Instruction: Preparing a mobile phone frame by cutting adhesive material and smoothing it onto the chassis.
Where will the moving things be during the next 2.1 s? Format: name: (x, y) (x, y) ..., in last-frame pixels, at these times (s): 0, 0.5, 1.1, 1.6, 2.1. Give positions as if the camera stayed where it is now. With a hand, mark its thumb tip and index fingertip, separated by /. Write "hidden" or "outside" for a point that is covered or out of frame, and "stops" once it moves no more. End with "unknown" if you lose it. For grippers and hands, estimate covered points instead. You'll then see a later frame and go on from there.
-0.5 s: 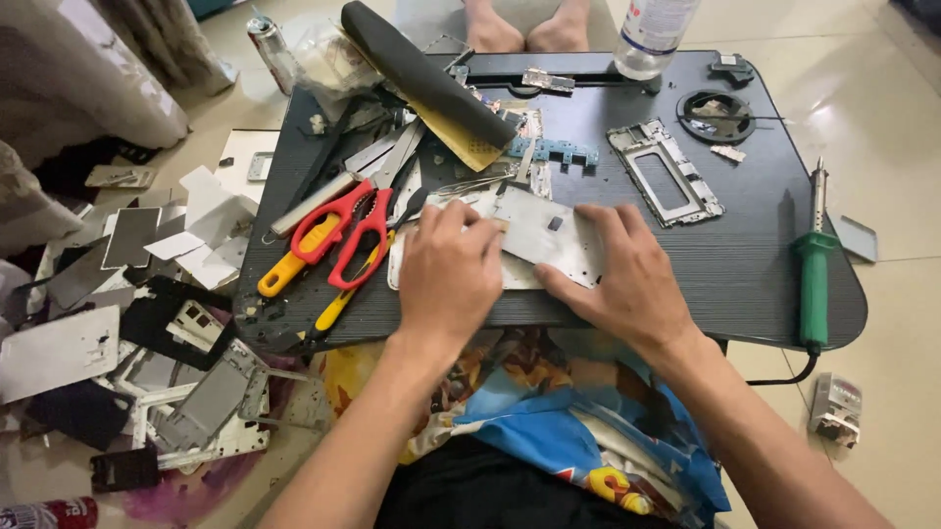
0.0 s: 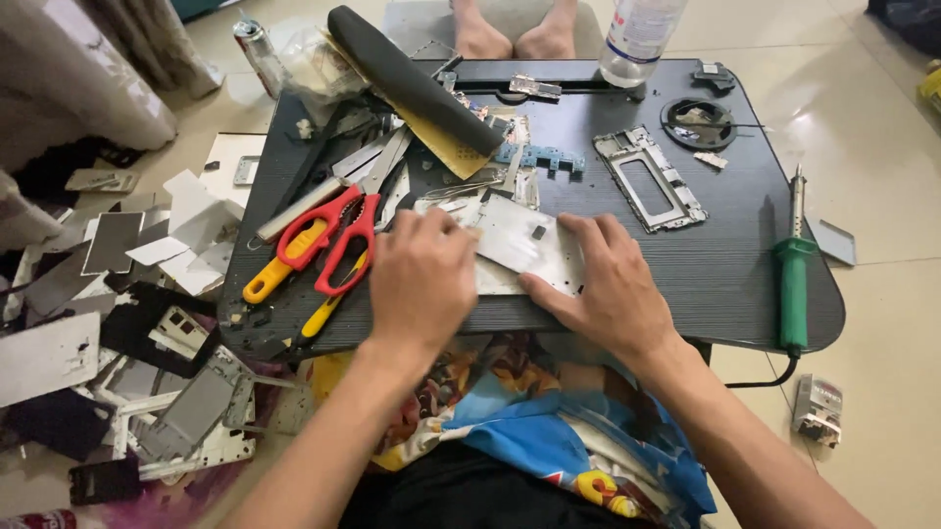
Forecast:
silver metal phone plate: (529, 242) (529, 244) (524, 251) (560, 216) (556, 221)
left hand: (469, 244)/(465, 247) (454, 227)/(456, 224) (463, 265)/(465, 259) (450, 251)/(463, 216) (435, 235)/(413, 228)
right hand: (522, 278)/(563, 217) (525, 280)/(566, 220) (523, 291)/(555, 227) (547, 255)/(607, 198) (546, 261)/(603, 202)

